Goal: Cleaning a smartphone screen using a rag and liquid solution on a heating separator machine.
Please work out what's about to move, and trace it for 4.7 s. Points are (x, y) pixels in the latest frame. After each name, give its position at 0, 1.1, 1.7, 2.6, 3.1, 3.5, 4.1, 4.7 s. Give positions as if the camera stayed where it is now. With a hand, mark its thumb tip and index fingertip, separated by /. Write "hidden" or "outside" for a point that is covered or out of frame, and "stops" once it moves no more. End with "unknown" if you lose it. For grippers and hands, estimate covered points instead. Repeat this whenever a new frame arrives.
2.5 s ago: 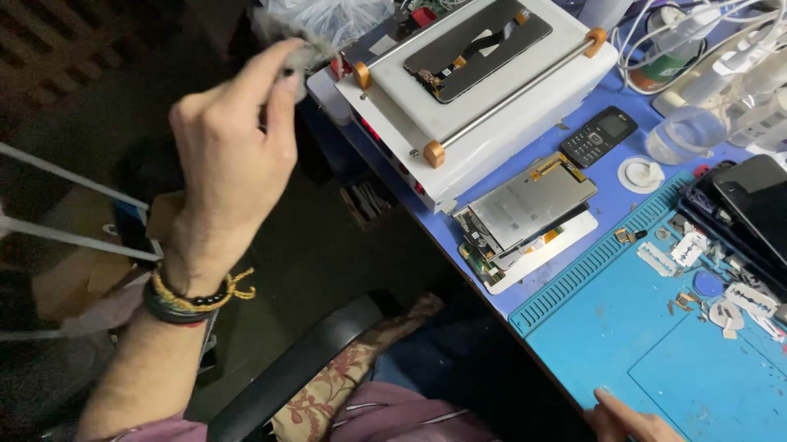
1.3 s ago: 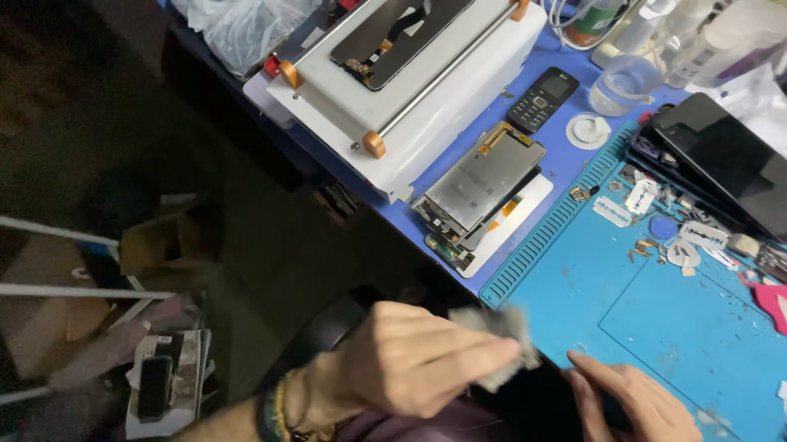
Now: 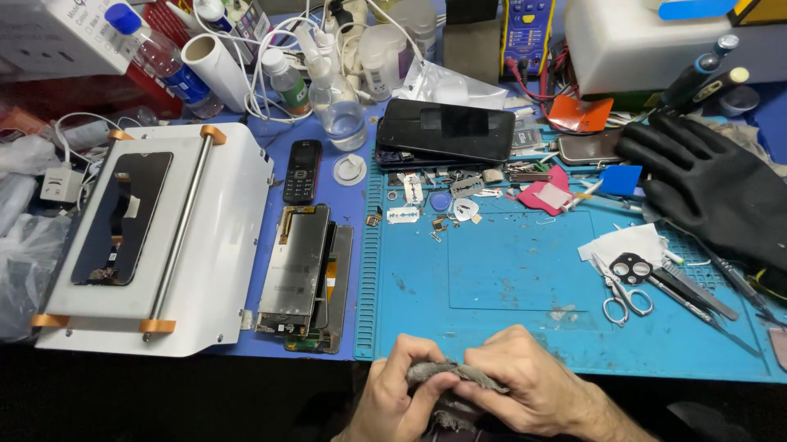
grey cleaning rag: (453, 378) (486, 291) (507, 408) (412, 372) (391, 422) (318, 415) (310, 416) (310, 391)
left hand: (452, 378)/(434, 361) (475, 321)/(475, 296) (510, 417)/(498, 320) (371, 388)/(367, 371) (382, 441)/(378, 394) (301, 418)/(298, 403) (293, 422)/(291, 407) (302, 393)/(322, 378)
right hand: (460, 395)/(495, 387) (582, 356)/(535, 335) (524, 438)/(515, 415) (432, 370)/(443, 357) (411, 413)/(420, 397) (309, 427)/(339, 402) (323, 411)/(345, 390) (298, 256)/(297, 211)

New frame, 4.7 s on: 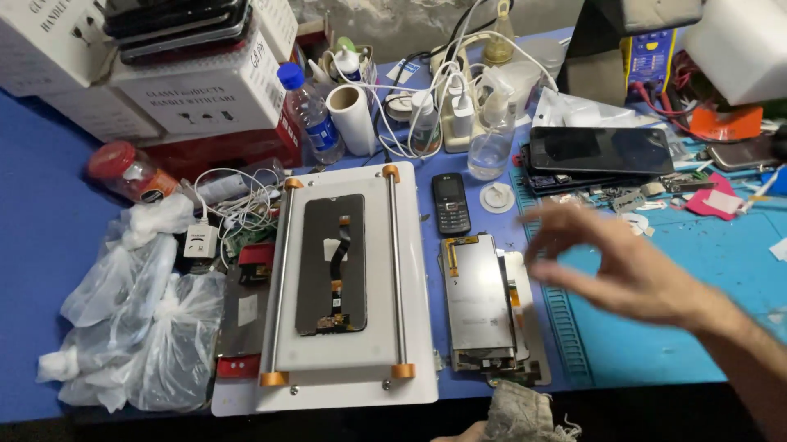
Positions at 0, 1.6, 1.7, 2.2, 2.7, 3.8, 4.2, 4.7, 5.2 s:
grey cleaning rag: (523, 415) (466, 274) (470, 266) (464, 266) (501, 313) (517, 414) outside (419, 424) (397, 404)
clear spray bottle: (492, 138) (670, 333) (644, 337) (614, 330) (642, 253) (489, 150) stops
left hand: (523, 417)/(524, 401) (442, 289)/(477, 298) (445, 283)/(474, 295) (446, 290)/(472, 306) (470, 321)/(502, 302) (496, 417)/(433, 336) outside/(398, 349) (367, 427)/(383, 410) (311, 378)/(359, 387)
right hand: (534, 272)/(526, 229) (618, 313)/(588, 280) (598, 319)/(569, 284) (587, 315)/(568, 324) (615, 200)/(583, 231) (506, 418)/(437, 326) (519, 438)/(476, 388) (470, 419)/(433, 382) (451, 403)/(442, 393)

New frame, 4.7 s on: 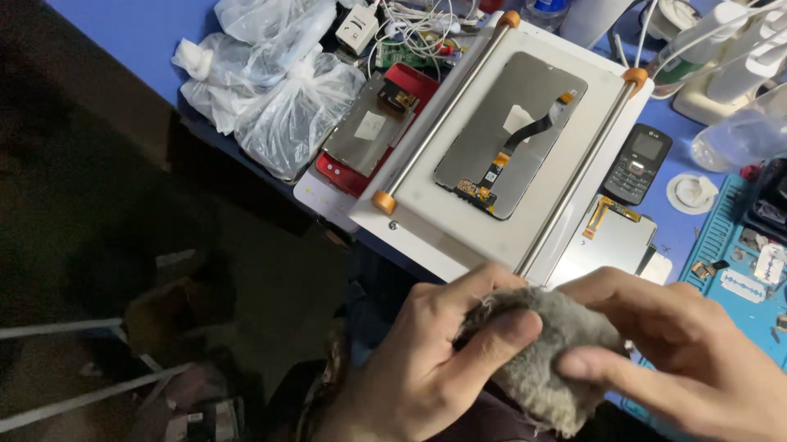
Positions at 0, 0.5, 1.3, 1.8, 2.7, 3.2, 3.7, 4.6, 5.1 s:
grey cleaning rag: (547, 350) (541, 317) (670, 355) (614, 242) (548, 107) (507, 181) (533, 122) (501, 198) (521, 143)
phone screen's black and orange flex cable: (528, 131) (528, 131) (528, 131) (528, 131) (478, 185) (474, 176) stops
left hand: (535, 321)/(532, 314) (513, 231)/(521, 275) (604, 390)/(603, 351) (521, 154)/(517, 66) (455, 179)/(461, 155) (463, 190)/(448, 160) (441, 169)/(445, 145) (436, 170)/(458, 140) (433, 163)/(450, 129)
right hand: (586, 381)/(559, 320) (578, 354)/(571, 338) (664, 386)/(639, 352) unknown

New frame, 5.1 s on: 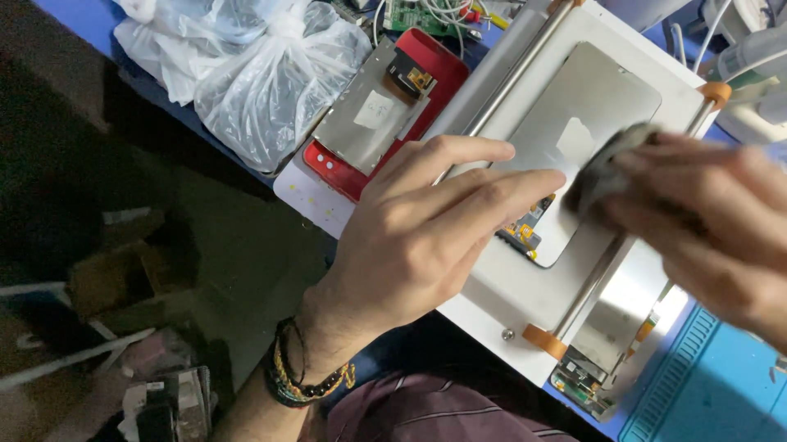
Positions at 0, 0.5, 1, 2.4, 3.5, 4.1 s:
grey cleaning rag: (605, 172) (621, 168) (547, 227) (541, 236) (588, 200) (615, 207)
phone screen's black and orange flex cable: (541, 206) (541, 200) hidden (567, 177) (569, 172) (558, 178)
left hand: (508, 206)/(551, 168) (503, 200)/(558, 160) (523, 194)/(587, 148) (525, 204)/(554, 182) (543, 187)/(587, 165) (533, 184)/(573, 165)
right hand: (652, 263)/(603, 207) (642, 240)/(606, 210) (585, 285)/(551, 251) (598, 317)/(541, 271) (573, 308)/(569, 252) (595, 305)/(604, 277)

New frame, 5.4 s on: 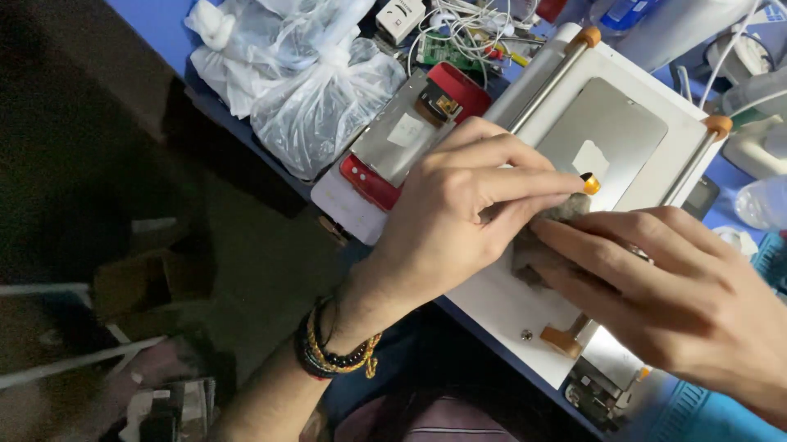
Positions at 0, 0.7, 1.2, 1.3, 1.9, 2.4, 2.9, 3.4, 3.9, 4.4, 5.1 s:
grey cleaning rag: (550, 233) (556, 237) (536, 221) (519, 231) (616, 226) (711, 221) (620, 196) (637, 178) (600, 236) (675, 132) (674, 157)
phone screen's black and orange flex cable: (589, 183) (591, 190) (597, 184) (597, 185) (605, 184) (596, 186) (600, 192) (603, 194) (606, 191) (613, 186) (620, 189)
left hand: (556, 199)/(578, 180) (552, 197)/(566, 184) (564, 188)/(576, 174) (561, 186)/(575, 171) (563, 192)/(585, 176) (565, 195)/(577, 183) (573, 198)/(575, 189) (570, 195)/(577, 183) (573, 197)/(583, 182) (572, 193)/(589, 178) (575, 193)/(595, 180)
right hand: (595, 295)/(550, 247) (597, 311)/(543, 252) (582, 292)/(531, 232) (580, 299)/(530, 232) (577, 296)/(531, 239) (683, 260)/(662, 226) (675, 259)/(625, 222) (686, 229)/(642, 200) (673, 255)/(619, 226) (699, 203)/(647, 181) (721, 233)/(665, 197)

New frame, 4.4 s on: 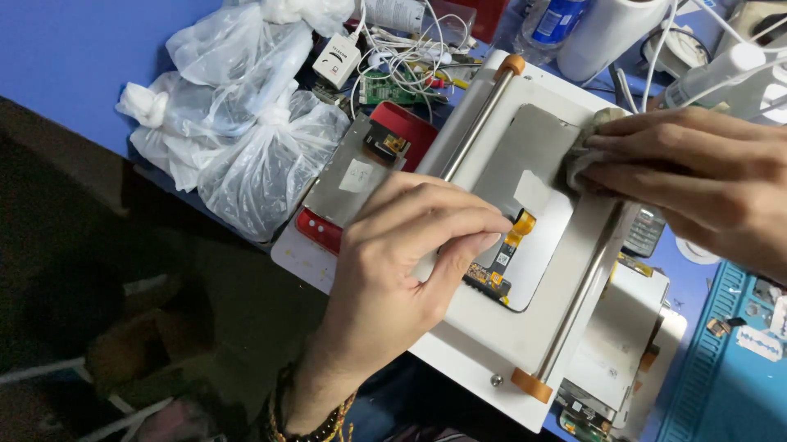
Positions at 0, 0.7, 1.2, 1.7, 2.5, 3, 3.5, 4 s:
grey cleaning rag: (590, 150) (594, 174) (567, 229) (603, 149) (553, 155) (519, 153) (522, 165) (532, 135)
phone screen's black and orange flex cable: (521, 225) (531, 226) (533, 231) (531, 230) (531, 235) (537, 233) (547, 238) (549, 235)
left hand: (487, 235)/(496, 221) (491, 234)/(503, 222) (492, 238)/(504, 224) (490, 239)/(501, 227) (493, 241)/(501, 226) (508, 245)/(519, 229) (505, 239)/(520, 224) (514, 249)/(527, 236)
right hand: (629, 216)/(573, 202) (655, 243)/(592, 216) (629, 245)/(578, 229) (623, 216)/(588, 203) (598, 191)/(555, 155) (573, 185)/(524, 156) (566, 198)/(530, 177) (575, 169)/(537, 161)

